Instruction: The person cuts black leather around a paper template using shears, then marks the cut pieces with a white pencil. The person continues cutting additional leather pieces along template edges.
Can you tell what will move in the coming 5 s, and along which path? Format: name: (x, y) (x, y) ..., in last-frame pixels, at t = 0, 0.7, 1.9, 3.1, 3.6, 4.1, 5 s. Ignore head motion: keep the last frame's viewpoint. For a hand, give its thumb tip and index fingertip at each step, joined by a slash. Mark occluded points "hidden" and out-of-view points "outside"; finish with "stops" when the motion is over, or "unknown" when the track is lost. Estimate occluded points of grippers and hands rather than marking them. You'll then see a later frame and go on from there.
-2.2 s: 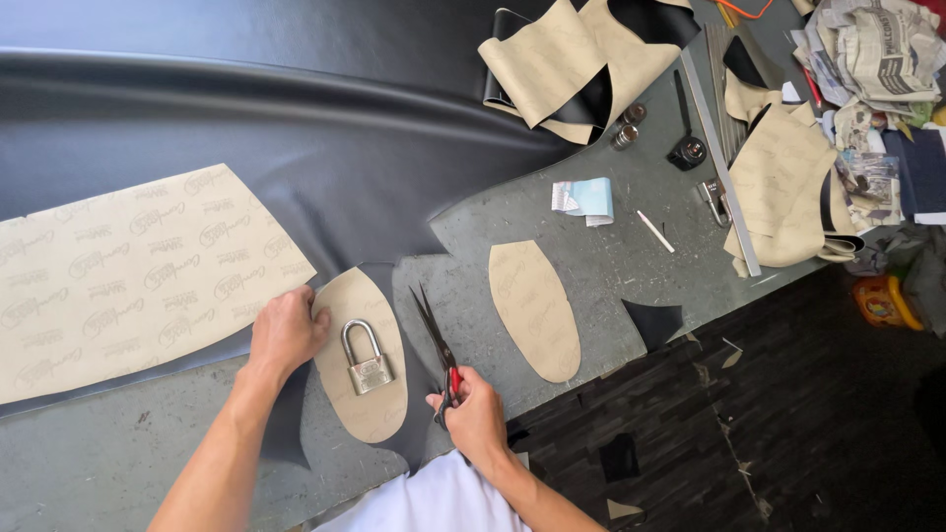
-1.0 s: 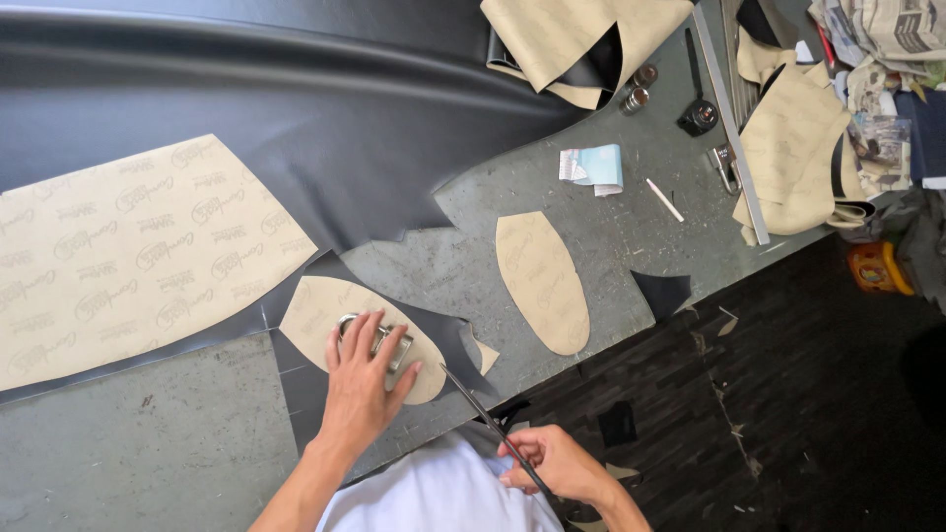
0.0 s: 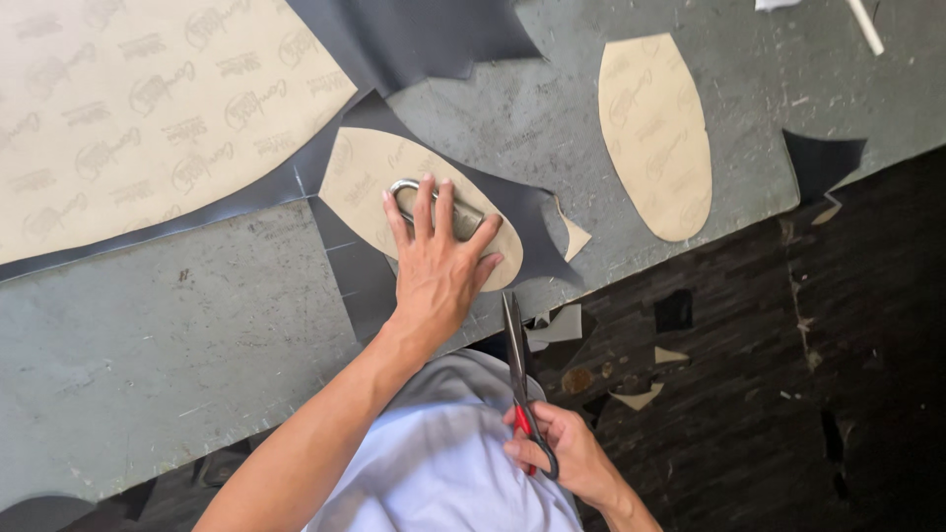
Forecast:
red-handled shears: (519, 387) (478, 389) (362, 327) (391, 342) (413, 348) (431, 336) (490, 317)
left hand: (497, 258)/(495, 216) (470, 293)/(504, 280) (435, 268)/(458, 262) (435, 266)/(461, 257) (451, 272)/(472, 257) (457, 263)/(474, 236) (472, 245)/(489, 212)
right hand: (507, 446)/(507, 426) (445, 436)/(449, 414) (321, 319)/(321, 327) (340, 348)/(346, 355) (362, 365)/(370, 370) (382, 359)/(393, 361) (455, 359)/(471, 356)

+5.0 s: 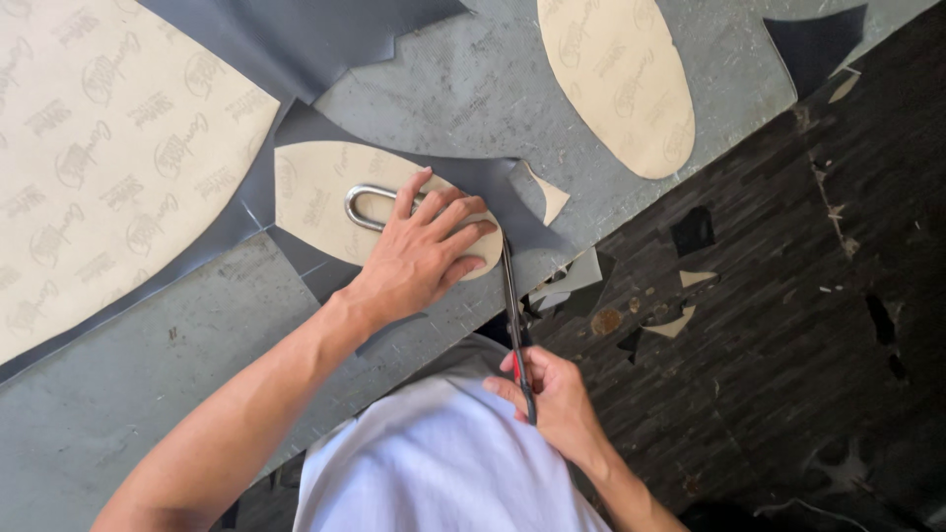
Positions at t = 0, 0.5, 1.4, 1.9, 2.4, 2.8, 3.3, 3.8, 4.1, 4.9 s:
red-handled shears: (516, 334) (533, 309) (547, 253) (530, 221) (507, 204) (489, 195) (462, 191) (447, 168) (422, 151) (401, 118)
left hand: (481, 270)/(492, 231) (470, 251)/(467, 199) (466, 241)/(409, 168) (457, 238)/(402, 173) (452, 236)/(397, 175) (445, 238)/(392, 178) (432, 242)/(379, 181) (408, 206)/(337, 159) (304, 147)/(277, 136) (302, 141)/(252, 115)
right hand: (489, 388)/(504, 378) (515, 366)/(533, 353) (549, 311)/(562, 290) (537, 281)/(550, 258) (515, 266)/(527, 244) (494, 254)/(504, 228) (474, 248)/(480, 226) (466, 223)/(469, 200) (452, 210)/(452, 183) (434, 172)/(434, 147)

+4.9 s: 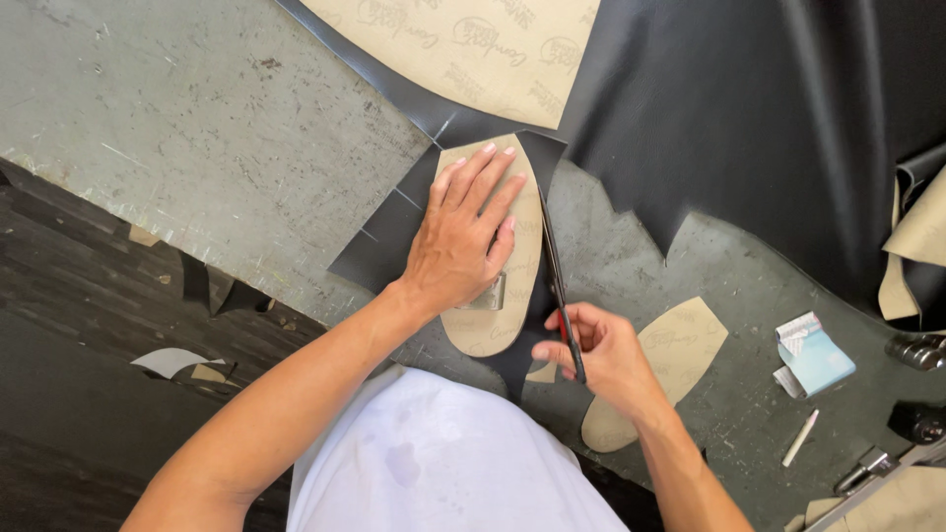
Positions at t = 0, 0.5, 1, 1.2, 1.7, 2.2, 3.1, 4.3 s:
red-handled shears: (559, 293) (578, 256) (594, 225) (595, 224) (598, 212) (594, 227) (605, 250) outside
black leather offcut strip: (532, 322) (532, 322) (532, 322) (532, 322) (532, 322) (532, 322) (532, 322) (516, 485)
left hand: (511, 218)/(521, 169) (516, 213)/(525, 157) (516, 211)/(523, 146) (515, 211)/(519, 142) (515, 211)/(519, 142) (514, 208)/(503, 125) (508, 150)/(506, 76) outside/(540, 494)
right hand: (527, 345)/(543, 326) (544, 320)/(559, 302) (559, 301)/(573, 277) (563, 296)/(579, 280) (568, 284)/(583, 267) (572, 296)/(585, 272) (571, 309)/(585, 281) (544, 493)/(561, 476)

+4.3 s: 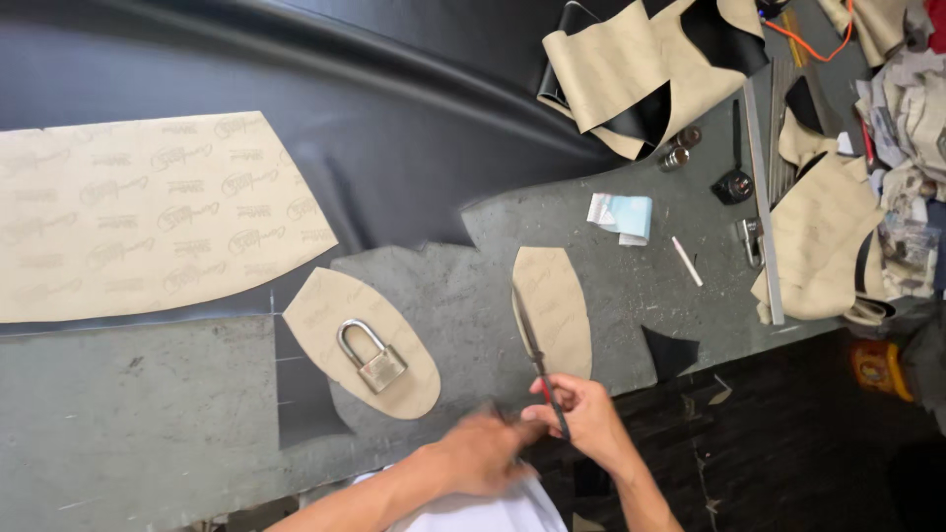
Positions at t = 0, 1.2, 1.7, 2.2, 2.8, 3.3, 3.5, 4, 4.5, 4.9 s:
red-handled shears: (540, 366) (750, 297) (741, 272) stops
metal padlock: (372, 358) (534, 279) (499, 281) stops
oval beige-backed leather template: (362, 343) (362, 343) (381, 360) (584, 296) (627, 252) (601, 285) stops
black leather piece: hidden hidden hidden (560, 331) (617, 293) (656, 266) stops
white pencil: (687, 262) (687, 262) (687, 262) (687, 262) (704, 240) (695, 242) (685, 232) (661, 229) (580, 315) (584, 287)
left hand: (524, 475)/(534, 418) (551, 304)/(550, 262) (451, 355)/(444, 333) (607, 274)/(589, 276) (648, 282)/(653, 259) (595, 293)/(583, 270) (598, 308)/(582, 270) (585, 316)/(580, 281) (589, 327)/(576, 271) (587, 327)/(574, 268)
right hand: (526, 411)/(534, 394) (740, 324)/(762, 308) (741, 307)/(761, 278) (711, 295)/(714, 283) (730, 238)/(742, 215) (737, 235)/(741, 228) (713, 247)/(727, 225) (690, 234)/(690, 228) (608, 312)/(597, 303) (611, 302)/(602, 291)

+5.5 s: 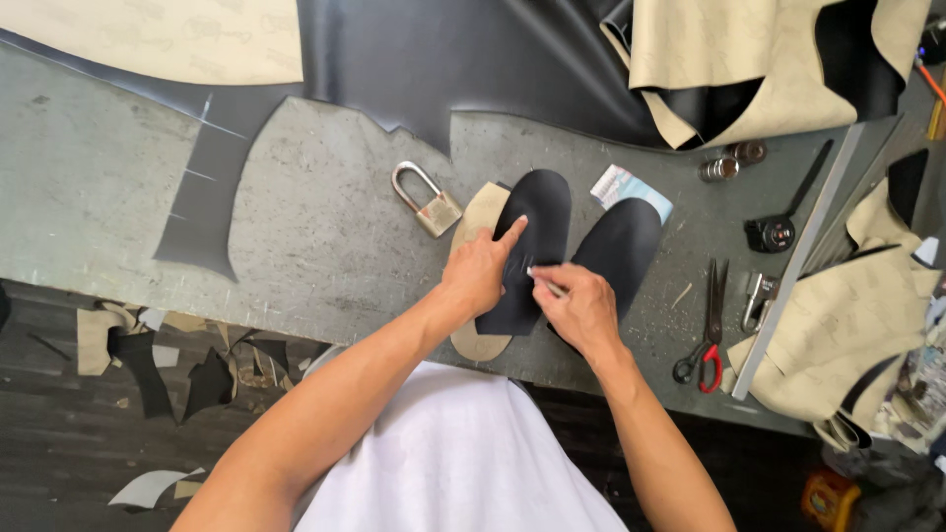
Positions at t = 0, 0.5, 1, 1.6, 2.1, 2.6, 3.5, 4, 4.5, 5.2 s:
oval beige-backed leather template: (529, 248) (529, 248) (534, 253) (523, 251) (523, 251) (523, 251) (539, 267) (622, 303) stops
white pencil: (545, 282) (553, 283) (640, 316) (626, 299) (630, 317) (634, 316) (643, 365) (663, 362) (611, 331) (560, 295)
oval beige-backed leather piece: (477, 229) (477, 229) (477, 229) (477, 229) (477, 229) (477, 229) (477, 229) (477, 229) (497, 272) (491, 245)
left hand: (500, 296)/(526, 219) (500, 296)/(528, 219) (549, 294)/(572, 232) (574, 329)/(624, 258) (571, 329)/(627, 266) (570, 325)/(623, 265) (530, 282)/(543, 242) (596, 322)/(595, 298) (522, 318)/(510, 304) (486, 290)/(481, 281)
right hand: (538, 285)/(535, 273) (548, 286)/(546, 275) (634, 306)/(638, 290) (620, 293)/(621, 278) (624, 307)/(623, 293) (627, 313)/(627, 301) (642, 358)/(643, 346) (660, 355)/(662, 340) (608, 325)/(611, 306) (556, 315)/(550, 292)

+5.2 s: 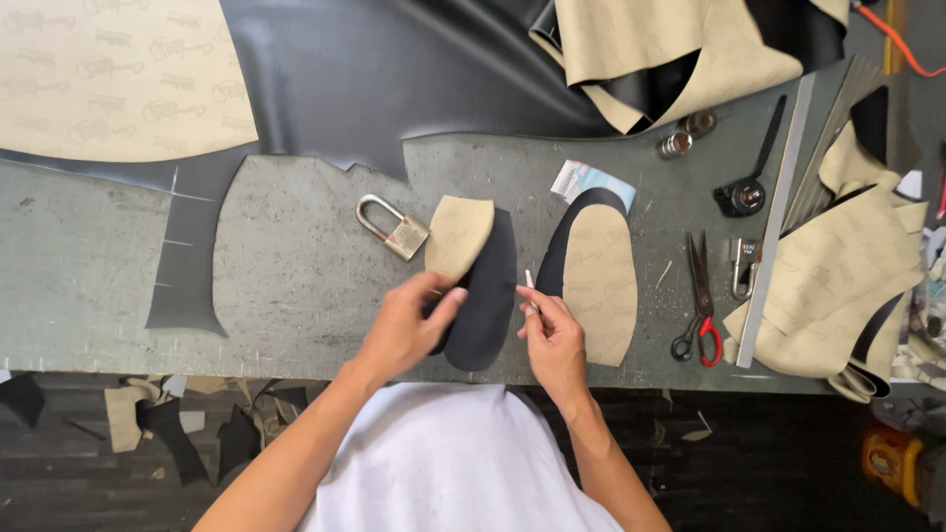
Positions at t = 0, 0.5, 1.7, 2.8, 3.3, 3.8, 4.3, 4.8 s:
white pencil: (531, 290) (593, 321) (581, 328) (501, 334) (501, 335) (522, 331) (529, 333) (566, 342)
oval beige-backed leather piece: (455, 254) (468, 284) (475, 290) (410, 286) stops
left hand: (453, 298)/(449, 290) (495, 314)/(505, 310) (497, 329)/(485, 311) (471, 340)/(483, 274) (469, 341)/(482, 271) (470, 342)/(483, 272) (467, 341)/(480, 274) (446, 308)/(447, 263)
right hand: (528, 310)/(518, 289) (585, 340)/(582, 317) (581, 338)/(564, 308) (487, 328)/(482, 316) (493, 327)/(488, 316) (509, 325)/(504, 315) (521, 327)/(517, 318) (558, 337)/(552, 324)

